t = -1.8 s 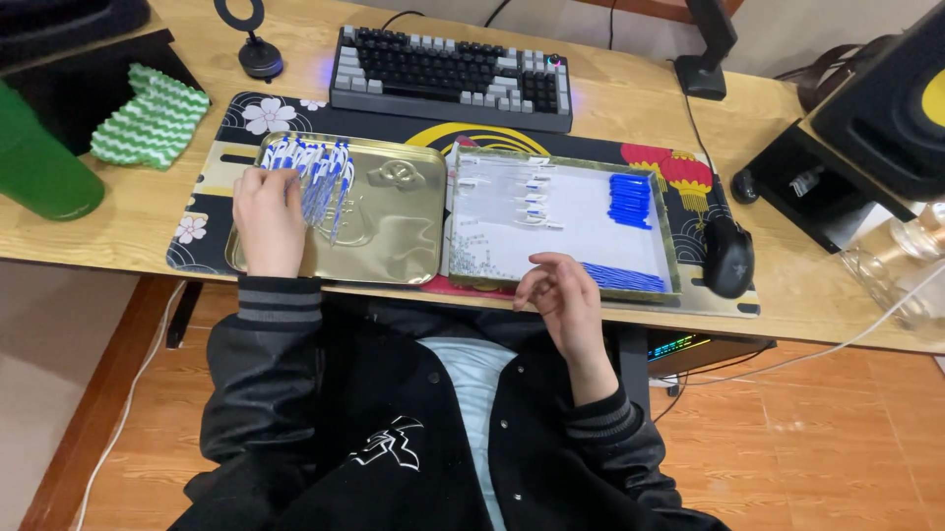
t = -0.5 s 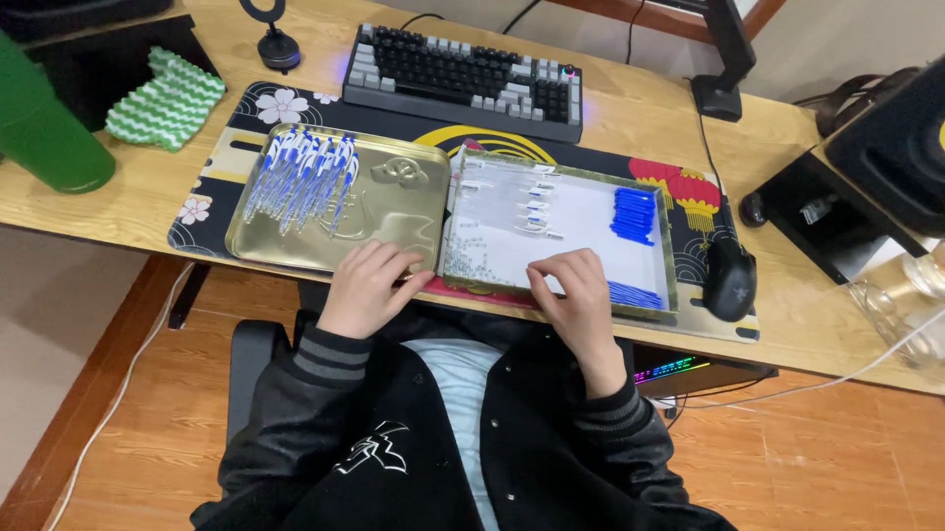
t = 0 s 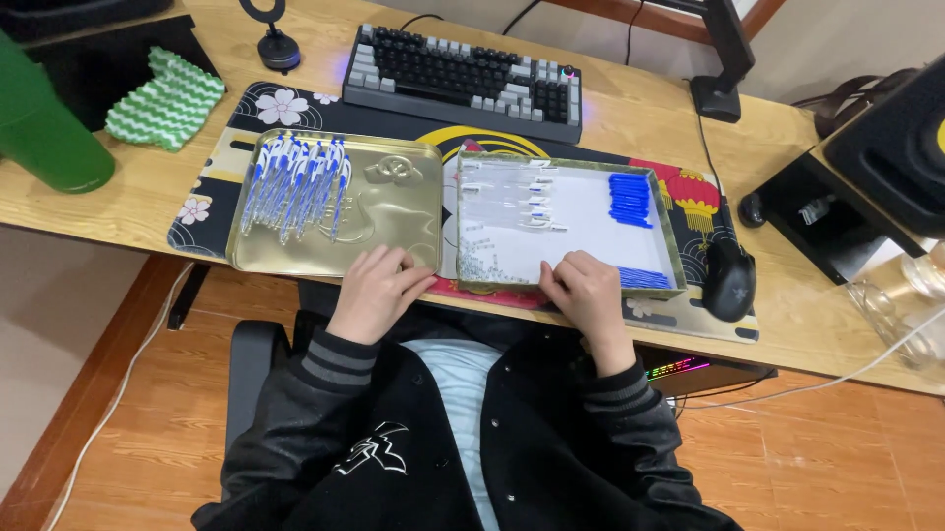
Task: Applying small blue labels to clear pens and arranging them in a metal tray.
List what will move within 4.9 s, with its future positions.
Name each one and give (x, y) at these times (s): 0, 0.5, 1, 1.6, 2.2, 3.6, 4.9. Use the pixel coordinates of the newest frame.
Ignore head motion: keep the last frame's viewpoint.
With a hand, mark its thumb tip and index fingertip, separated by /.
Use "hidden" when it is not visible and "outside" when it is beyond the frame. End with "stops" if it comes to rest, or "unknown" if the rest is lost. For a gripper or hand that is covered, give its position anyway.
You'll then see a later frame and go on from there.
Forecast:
clear pen barrel with white clip: (532, 227) (532, 227) (532, 227) (529, 233) (493, 259) (455, 241) (457, 245)
left hand: (430, 279)/(426, 278) (429, 277)/(426, 273) (454, 260)/(455, 261) (459, 267)/(461, 259) (489, 269)/(505, 247) (457, 249)/(464, 227) (460, 250)/(467, 237)
right hand: (544, 263)/(563, 288) (560, 244)/(567, 248) (542, 246)/(543, 220) (544, 236)/(548, 229) (512, 262)/(498, 253) (492, 254)/(489, 248) (510, 240)/(500, 232)

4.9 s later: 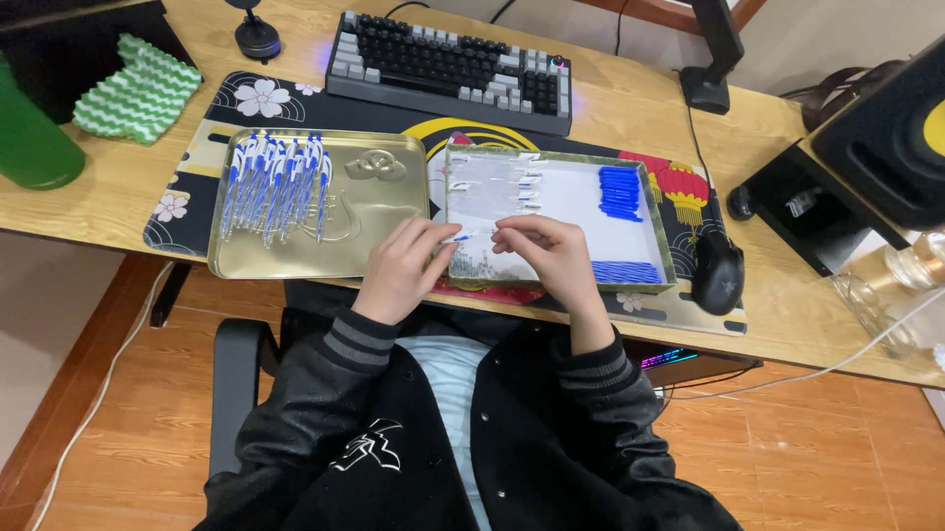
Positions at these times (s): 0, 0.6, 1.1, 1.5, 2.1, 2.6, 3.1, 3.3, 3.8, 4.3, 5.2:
clear pen barrel with white clip: (449, 240) (457, 239) (461, 242) (455, 241) (442, 233) (443, 234) (455, 240) (465, 258) (462, 266) (457, 250) (456, 230)
thin blue ink refill: hidden hidden hidden hidden (610, 265) (604, 266) (574, 241) (511, 259) (506, 262) (524, 236) (526, 218)
left hand: (452, 245)/(458, 231) (448, 244)/(461, 233) (449, 250)/(462, 237) (444, 250)/(460, 235) (433, 244)/(446, 229) (435, 246)/(449, 229) (450, 251)/(464, 235) (472, 269)/(480, 251) (467, 273)/(471, 265) (462, 263)/(469, 245) (467, 236)/(471, 220)
right hand: (502, 234)/(493, 226) (495, 233)/(487, 227) (489, 241)/(491, 226) (510, 264)/(506, 240) (597, 278)/(595, 260) (599, 276)/(600, 268) (571, 250)/(564, 241) (528, 264)/(515, 258) (516, 266)/(505, 253) (555, 230)/(546, 226) (562, 206)/(552, 206)

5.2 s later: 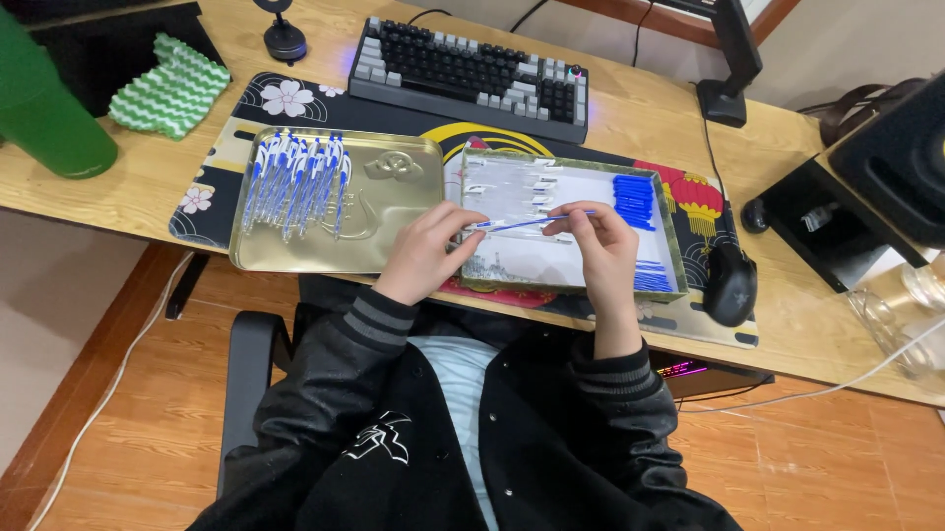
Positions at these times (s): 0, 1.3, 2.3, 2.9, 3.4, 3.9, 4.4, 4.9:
blue pen plunger: hidden hidden hidden (624, 213) (626, 204) (561, 216) (526, 234) (518, 238)
left hand: (482, 237)/(485, 222) (479, 236)/(484, 222) (482, 240)/(489, 218) (480, 239)/(487, 217) (465, 233)/(476, 210) (478, 241)/(485, 222) (484, 249)/(495, 233) (491, 252)/(498, 236)
right hand: (577, 210)/(567, 210) (581, 208)/(571, 194) (618, 223)/(619, 210) (632, 222)/(627, 207) (615, 202)/(609, 188) (571, 213)/(569, 197) (545, 228)/(553, 223) (533, 234)/(545, 229)

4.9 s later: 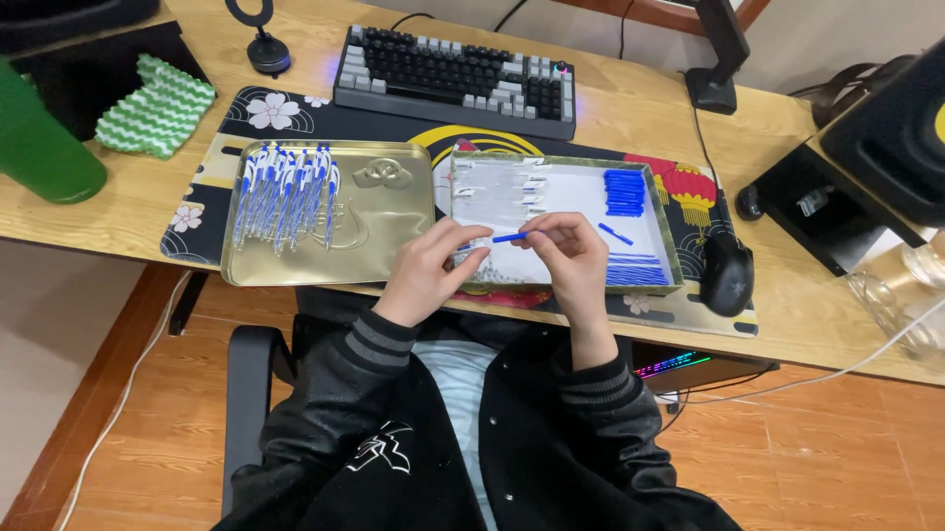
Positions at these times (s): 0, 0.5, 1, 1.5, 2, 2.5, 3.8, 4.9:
clear pen barrel with white clip: (468, 246) (468, 253) (461, 250) (478, 250) (479, 235) (480, 238) (478, 255) (319, 178)
blue pen plunger: (511, 237) (501, 244) (498, 241) (494, 247) (517, 232) (514, 237) (522, 256) (342, 152)
left hand: (485, 252)/(490, 236) (488, 254)/(495, 243) (483, 248)/(487, 240) (491, 251)/(498, 239) (468, 243)/(475, 231) (468, 243)/(475, 234) (480, 251)/(489, 247) (324, 198)/(328, 185)
right hand: (526, 233)/(537, 227) (511, 241)/(520, 233) (508, 244)/(514, 233) (494, 252)/(496, 242) (521, 235)/(521, 224) (511, 244)/(514, 231) (529, 254)/(503, 247) (590, 230)/(583, 204)

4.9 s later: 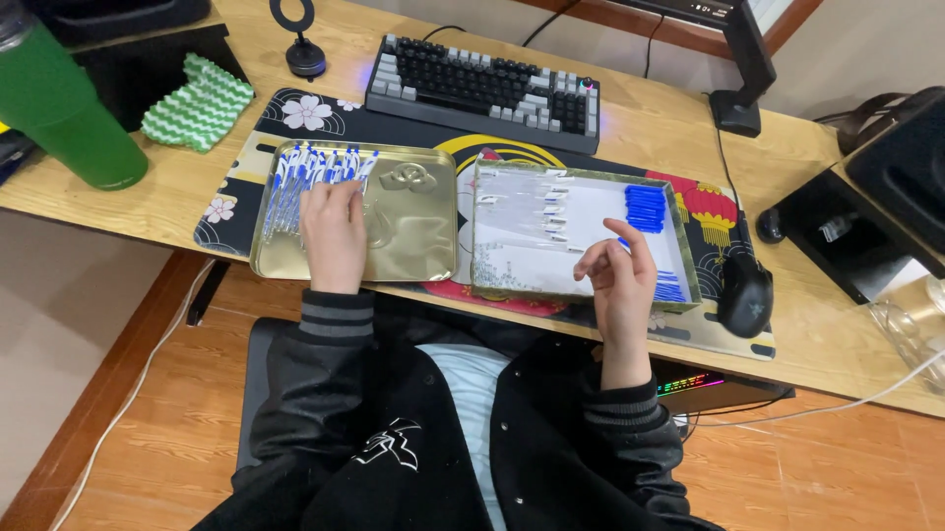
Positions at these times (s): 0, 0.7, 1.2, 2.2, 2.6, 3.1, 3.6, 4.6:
clear pen barrel with white clip: (359, 180) (356, 203) stops
clear pen barrel with white clip: (532, 242) (532, 242) (534, 242) (503, 231) (477, 211) (485, 228) (492, 240) (487, 241)
left hand: (354, 199)/(358, 187) (388, 206)/(390, 204) (457, 244)/(462, 239) (475, 237)/(489, 216) (454, 229)/(470, 203) (466, 241)/(477, 226) (476, 250)/(480, 240) (477, 247)/(489, 231)
right hand: (613, 245)/(608, 219) (590, 234)/(580, 224) (550, 247)/(548, 232) (526, 237)/(520, 227) (504, 242)/(496, 230) (504, 264)/(511, 257) (497, 259)/(495, 244) (527, 224)/(519, 218)

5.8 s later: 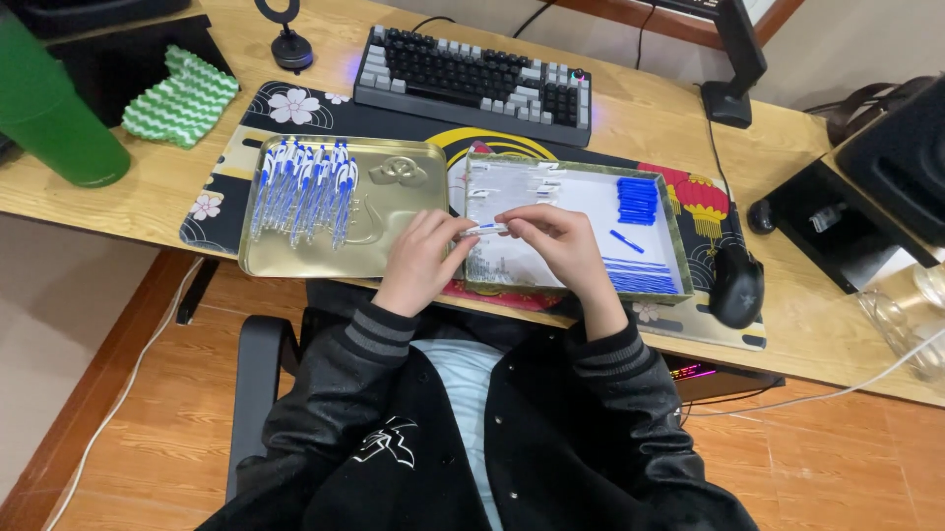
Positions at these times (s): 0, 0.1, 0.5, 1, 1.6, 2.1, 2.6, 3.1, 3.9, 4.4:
gold metal tray: (347, 207) (347, 207) (347, 207) (347, 207) (347, 207) (347, 207) (341, 203) (346, 177) stops
white-lined tin box of pen parts: (574, 227) (574, 227) (574, 227) (574, 227) (574, 227) (574, 227) (575, 226) (569, 218) (562, 208) (562, 202)
clear pen barrel with white clip: (477, 230) (477, 231) (480, 231) (479, 228) (475, 226) (476, 224) (477, 220) (470, 199) (462, 200) (488, 222)
thin blue ink refill: hidden hidden hidden hidden hidden (618, 267) (603, 262) (594, 227) (569, 199) (562, 187)
left hand: (471, 241)/(473, 230) (472, 242)/(475, 230) (473, 242)/(475, 229) (472, 240)/(474, 228) (473, 239)/(475, 227) (473, 238)/(473, 224) (471, 233)/(471, 221) (467, 213)/(466, 202) (460, 211)/(458, 200) (486, 231)/(488, 222)
right hand: (508, 223)/(499, 213) (508, 222)/(501, 212) (512, 228)/(504, 221) (526, 233)/(513, 225) (592, 273)/(589, 256) (604, 272)/(604, 262) (601, 267)/(598, 257) (593, 233)/(595, 225) (570, 201)/(567, 197) (563, 194)/(563, 171)

